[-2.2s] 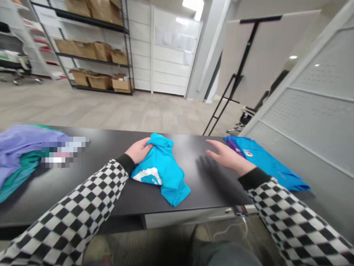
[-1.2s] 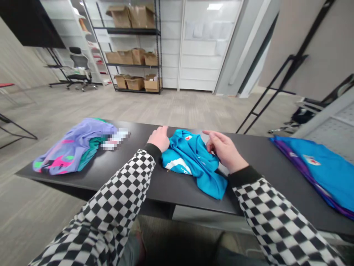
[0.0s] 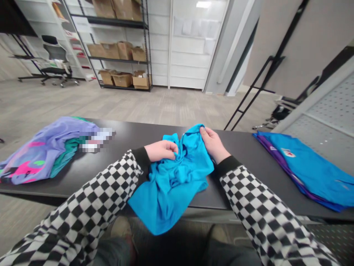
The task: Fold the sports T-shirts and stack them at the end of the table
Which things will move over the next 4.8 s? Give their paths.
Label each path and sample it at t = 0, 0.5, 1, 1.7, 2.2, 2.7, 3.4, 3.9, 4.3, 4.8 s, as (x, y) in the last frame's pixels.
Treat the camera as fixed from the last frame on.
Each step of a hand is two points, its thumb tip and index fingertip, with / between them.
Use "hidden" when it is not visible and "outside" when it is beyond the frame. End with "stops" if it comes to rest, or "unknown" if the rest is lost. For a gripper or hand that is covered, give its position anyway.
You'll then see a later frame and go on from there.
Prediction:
turquoise T-shirt with white calligraphy: (174, 176) (178, 177) (177, 176) (177, 175) (174, 179) (173, 179) (170, 171) (183, 235) (184, 186) (183, 179)
left hand: (175, 160)/(174, 158) (182, 151)/(185, 135) (160, 135)/(158, 134) (169, 141)/(162, 136) (178, 137)/(175, 140) (176, 140)/(177, 140) (153, 129)/(151, 132) (67, 106)/(87, 110) (161, 129)/(153, 132) (156, 128)/(147, 132)
right hand: (200, 127)/(195, 133) (197, 129)/(192, 131) (227, 128)/(228, 128) (204, 148)/(208, 148) (191, 145)/(184, 138) (193, 159)/(192, 153) (206, 148)/(206, 147) (345, 163)/(332, 157) (220, 137)/(221, 139) (218, 135)/(225, 140)

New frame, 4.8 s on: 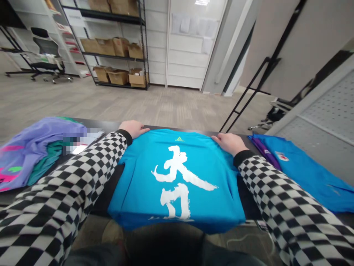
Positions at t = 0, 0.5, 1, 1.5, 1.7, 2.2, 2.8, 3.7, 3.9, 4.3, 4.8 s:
left hand: (149, 129)/(140, 133) (178, 148)/(172, 135) (167, 144)/(161, 132) (189, 135)/(187, 135) (200, 138)/(201, 135) (204, 142)/(197, 131) (193, 131)/(190, 132) (205, 143)/(204, 137) (205, 144)/(205, 138) (204, 144)/(204, 138) (205, 144)/(202, 134)
right hand: (213, 137)/(219, 142) (180, 144)/(185, 135) (200, 143)/(202, 135) (229, 134)/(227, 131) (232, 140)/(232, 141) (234, 147)/(238, 148) (231, 148)/(235, 149) (214, 142)/(213, 139) (214, 145)/(213, 144) (247, 146)/(253, 155) (249, 143)/(248, 145)

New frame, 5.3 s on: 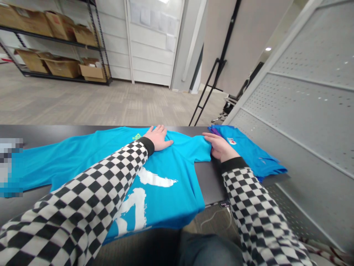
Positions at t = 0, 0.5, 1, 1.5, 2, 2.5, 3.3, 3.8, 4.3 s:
left hand: (173, 140)/(166, 129) (172, 136)/(165, 128) (176, 145)/(174, 134) (178, 146)/(175, 134) (178, 147)/(175, 133) (180, 146)/(180, 137) (187, 154)/(186, 143) (170, 139)/(170, 131) (172, 139)/(170, 131)
right hand: (202, 137)/(202, 132) (209, 147)/(208, 139) (206, 146)/(208, 139) (206, 152)/(206, 146) (207, 161)/(207, 151) (210, 154)/(211, 150) (203, 151)/(205, 142) (173, 144)/(177, 135) (189, 146)/(198, 139)

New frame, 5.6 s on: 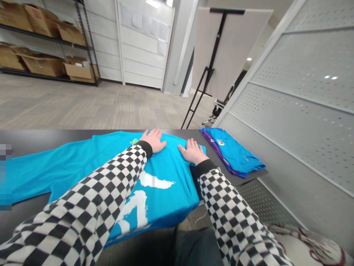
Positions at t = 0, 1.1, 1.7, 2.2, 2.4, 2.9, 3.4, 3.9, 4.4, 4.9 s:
turquoise T-shirt with white calligraphy: (142, 188) (139, 186) (133, 185) stops
left hand: (166, 141)/(162, 132) (152, 128)/(150, 130) (119, 138)/(118, 129) (89, 153)/(72, 140) (100, 148)/(87, 133) (112, 150)/(108, 136) unknown
right hand: (178, 144)/(188, 139) (176, 139)/(178, 133) (176, 139)/(179, 133) (176, 138)/(179, 133) (176, 138)/(179, 133) (176, 138)/(178, 133) (175, 137)/(177, 130) (174, 134)/(177, 128) (174, 134)/(177, 128) (161, 132)/(160, 119)

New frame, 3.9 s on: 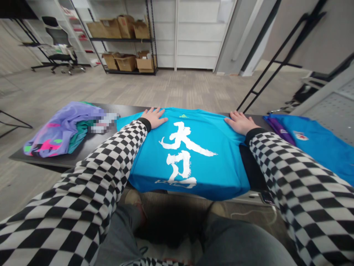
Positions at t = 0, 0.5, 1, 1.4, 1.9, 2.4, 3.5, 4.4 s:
left hand: (168, 119)/(164, 109) (168, 119)/(164, 110) (179, 121)/(179, 111) (181, 123)/(179, 111) (181, 123)/(179, 110) (181, 130)/(183, 117) (182, 122)/(182, 111) (184, 126)/(187, 115)
right hand: (224, 118)/(229, 112) (225, 118)/(228, 113) (211, 113)/(211, 100) (189, 126)/(190, 112) (190, 124)/(192, 112) (185, 132)/(182, 119) (187, 125)/(190, 112) (186, 126)/(185, 114)

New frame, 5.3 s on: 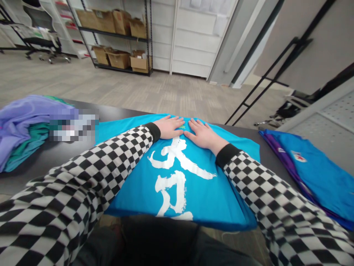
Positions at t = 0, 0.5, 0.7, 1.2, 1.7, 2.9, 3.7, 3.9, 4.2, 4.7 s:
left hand: (184, 132)/(186, 122) (184, 133)/(186, 123) (182, 129)/(179, 117) (145, 121)/(140, 111) (151, 129)/(144, 114) (132, 126)/(128, 117) stops
right hand: (183, 132)/(187, 121) (190, 128)/(197, 119) (192, 128)/(198, 119) (192, 128)/(198, 119) (192, 127)/(198, 118) (192, 128)/(198, 118) (196, 129)/(199, 119) (207, 142)/(208, 131) (212, 149)/(214, 137) (236, 146)/(237, 138)

